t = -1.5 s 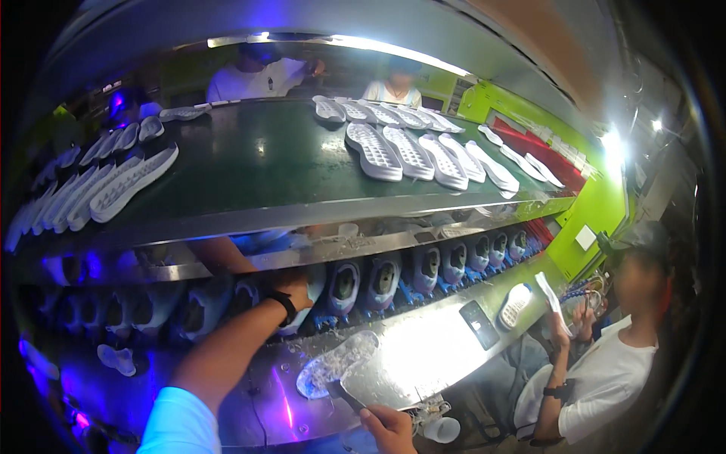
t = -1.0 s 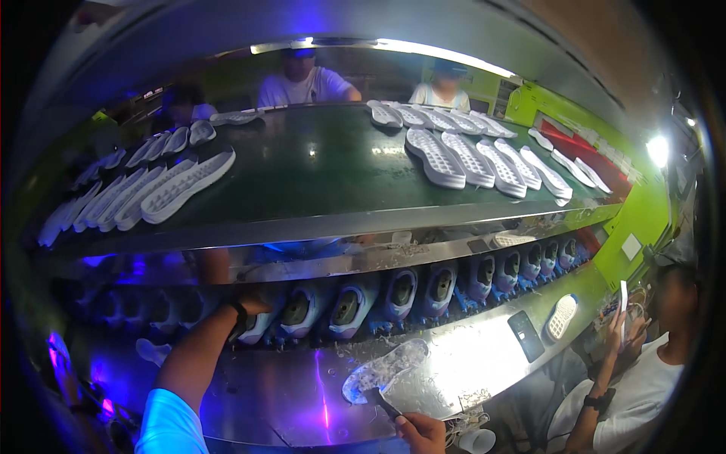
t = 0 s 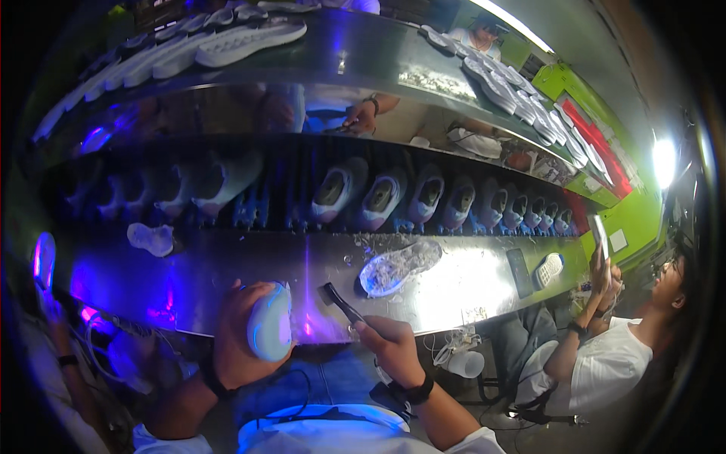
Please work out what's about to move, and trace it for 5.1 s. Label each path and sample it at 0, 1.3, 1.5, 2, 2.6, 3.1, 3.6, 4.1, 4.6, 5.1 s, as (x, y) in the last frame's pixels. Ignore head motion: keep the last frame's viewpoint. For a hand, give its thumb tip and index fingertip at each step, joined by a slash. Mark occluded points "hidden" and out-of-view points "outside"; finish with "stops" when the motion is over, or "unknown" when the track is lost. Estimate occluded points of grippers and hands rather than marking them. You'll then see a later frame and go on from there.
black-handled glue brush: (345, 308) (311, 365) (318, 383) (361, 353) (317, 309) (284, 301) (285, 310) (273, 299) (273, 304) (268, 351)
white and pink shoe upper: (269, 322) (257, 351) (263, 350) (294, 325) (269, 294) (240, 269) (229, 256) (229, 319) (227, 334) (205, 311)
left hand: (291, 343)/(270, 292) (271, 370)/(263, 346) (281, 367)/(267, 334) (301, 358)/(290, 297) (269, 315)/(264, 266) (254, 299)/(251, 259) (231, 296)/(225, 243) (214, 332)/(211, 277) (210, 353)/(213, 286) (185, 320)/(191, 259)
right hand: (359, 325)/(358, 329) (327, 378)/(326, 376) (335, 393)/(333, 385) (380, 373)/(381, 360) (340, 321)/(335, 306) (297, 314)/(294, 299) (295, 323)/(296, 316) (293, 321)/(297, 315) (292, 332)/(296, 323) (294, 370)/(297, 352)

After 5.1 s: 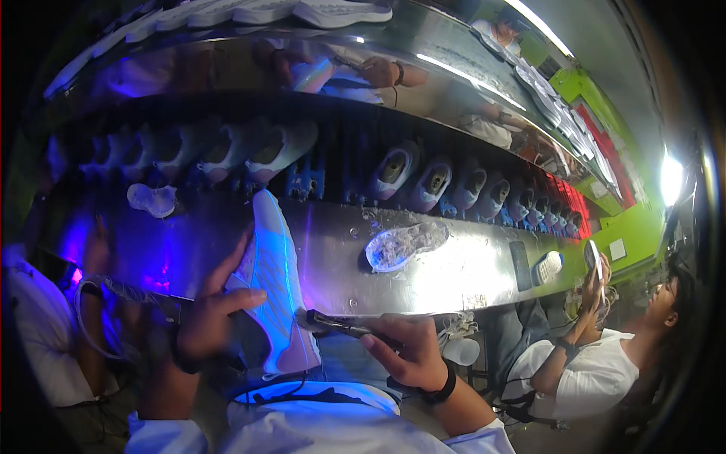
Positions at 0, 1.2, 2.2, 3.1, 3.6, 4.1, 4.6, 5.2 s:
black-handled glue brush: (338, 325) (352, 288) (342, 289) (377, 272) (391, 279) (389, 289) (336, 295) (281, 290)
white and pink shoe upper: (273, 286) (274, 290) (258, 290) (340, 165) (294, 148) stops
white and pink shoe upper: (278, 151) (278, 151) (278, 151) (278, 151) (278, 151) (223, 143) (160, 207) (213, 322)
left hand: (258, 298)/(255, 231) (244, 276)/(275, 282) (247, 291)/(278, 311) (344, 169)/(348, 144) (262, 151)/(259, 134) (226, 141)/(218, 131) (176, 234)/(165, 189) (224, 337)/(211, 306)
right hand: (365, 342)/(365, 325) (397, 299)/(394, 274) (361, 303)/(359, 292) (388, 288)/(381, 292) (397, 293)/(387, 300) (396, 308)/(389, 306) (348, 318)/(344, 316) (295, 307)/(298, 318)

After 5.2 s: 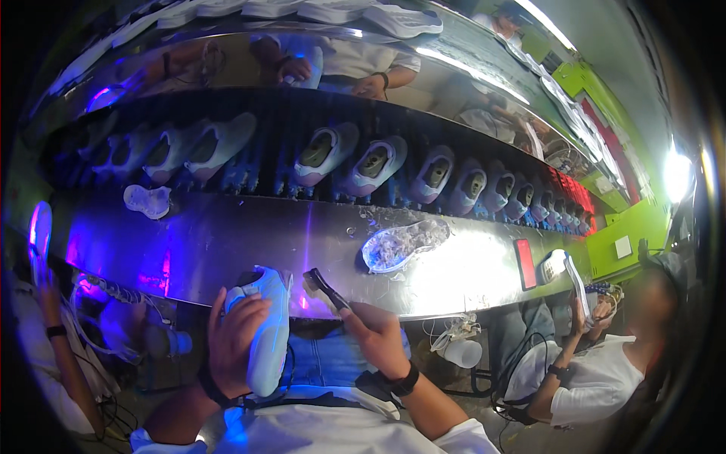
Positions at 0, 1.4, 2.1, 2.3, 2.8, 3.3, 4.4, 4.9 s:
black-handled glue brush: (330, 294) (320, 355) (372, 358) (391, 342) (363, 297) (324, 292) (344, 323) (345, 351)
white and pink shoe upper: (265, 329) (265, 342) (311, 318) (321, 310) (311, 278) (280, 247) (278, 337) (273, 329)
left hand: (276, 343)/(266, 314) (279, 356)/(266, 332) (315, 338)/(303, 285) (313, 337)/(313, 274) (298, 301)/(302, 246) (284, 292)/(284, 258) (278, 363)/(249, 269) (264, 354)/(240, 253)
right hand: (346, 310)/(346, 320) (341, 369)/(336, 365) (390, 376)/(390, 361) (414, 360)/(417, 344) (386, 313)/(384, 295) (339, 308)/(336, 293) (364, 339)/(364, 327) (376, 364)/(373, 348)

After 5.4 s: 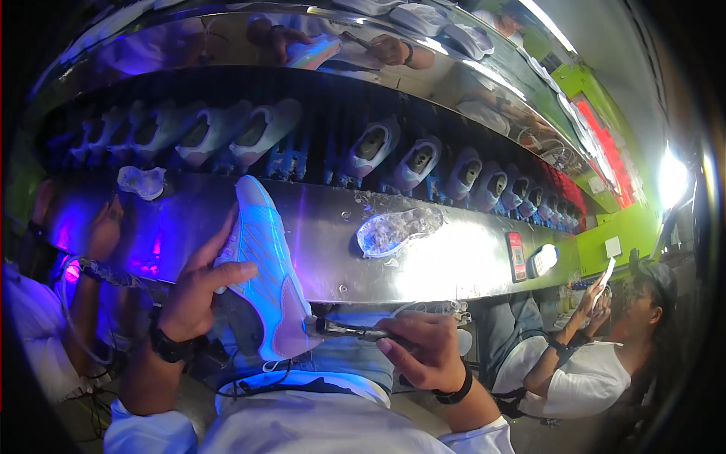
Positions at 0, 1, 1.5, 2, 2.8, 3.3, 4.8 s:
black-handled glue brush: (346, 330) (368, 279) (359, 291) (342, 291) (403, 266) (385, 267) (276, 293)
white and pink shoe upper: (268, 272) (273, 281) (272, 290) (295, 278) (284, 135) stops
white and pink shoe upper: (263, 134) (263, 134) (263, 134) (263, 134) (263, 134) (202, 134) (228, 313)
left hand: (249, 269)/(245, 211) (252, 287)/(287, 307) (260, 291)/(297, 322) (264, 258)/(285, 261) (300, 113)/(295, 102) (217, 124)/(206, 121) (241, 327)/(231, 311)
right hand: (382, 343)/(381, 328) (410, 290)/(406, 266) (389, 302)/(385, 285) (367, 305)/(366, 296) (409, 282)/(400, 282) (394, 287)/(385, 284) (289, 304)/(287, 304)

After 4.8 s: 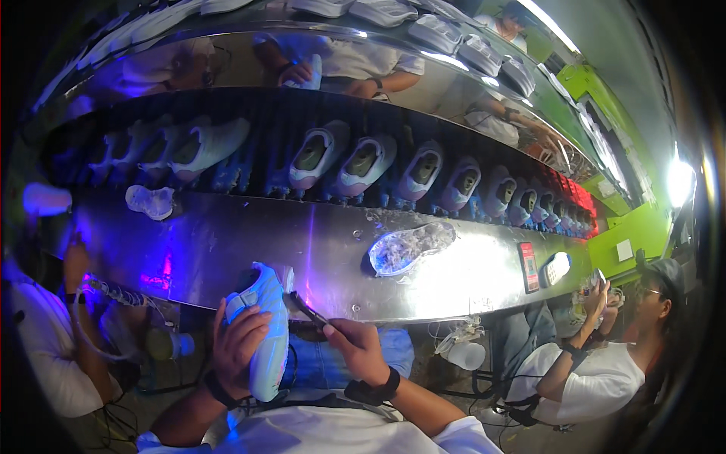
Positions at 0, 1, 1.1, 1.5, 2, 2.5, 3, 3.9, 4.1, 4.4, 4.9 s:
black-handled glue brush: (312, 314) (315, 362) (323, 364) (359, 341) (336, 296) (291, 270) (281, 273) (281, 295) (280, 271) (281, 292) (271, 285)
white and pink shoe upper: (264, 330) (265, 325) (270, 321) (298, 303) (278, 268) (246, 232) (226, 216) (202, 292) (209, 299) (204, 295) (198, 288)
left hand: (274, 349)/(264, 331) (284, 343)/(270, 306) (288, 340)/(273, 299) (295, 331)/(295, 271) (277, 294)/(281, 241) (259, 273)/(263, 226) (241, 264)/(240, 202) (229, 333)/(224, 249) (229, 341)/(225, 254) (223, 337)/(222, 253) (214, 325)/(214, 247)
right hand: (326, 325)/(323, 327) (336, 375)/(334, 366) (339, 379)/(339, 367) (374, 360)/(377, 347) (359, 311)/(359, 294) (305, 286)/(303, 271) (292, 289)/(295, 280) (292, 311)/(293, 303) (298, 297)/(297, 299) (293, 312)/(296, 303) (286, 309)/(292, 298)

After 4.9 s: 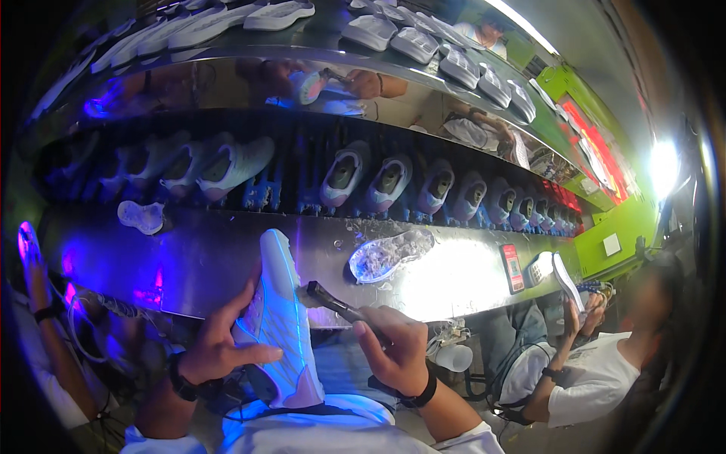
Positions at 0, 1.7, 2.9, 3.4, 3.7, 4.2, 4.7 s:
black-handled glue brush: (336, 305) (337, 301) (307, 297) (306, 300) (274, 286) (290, 297) (272, 291)
white and pink shoe upper: (281, 321) (264, 295) (244, 305) (232, 303) (225, 297) stops
left hand: (282, 355)/(265, 271) (232, 269)/(253, 269) (226, 301)/(266, 328) (217, 301)/(249, 314) (214, 295)/(243, 315) (211, 294)/(246, 315) (201, 290)/(239, 306)
right hand: (357, 328)/(359, 316) (375, 310)/(377, 290) (334, 307)/(334, 283) (329, 314)/(331, 299) (304, 302)/(308, 283) (312, 309)/(314, 293) (306, 304)/(307, 282)

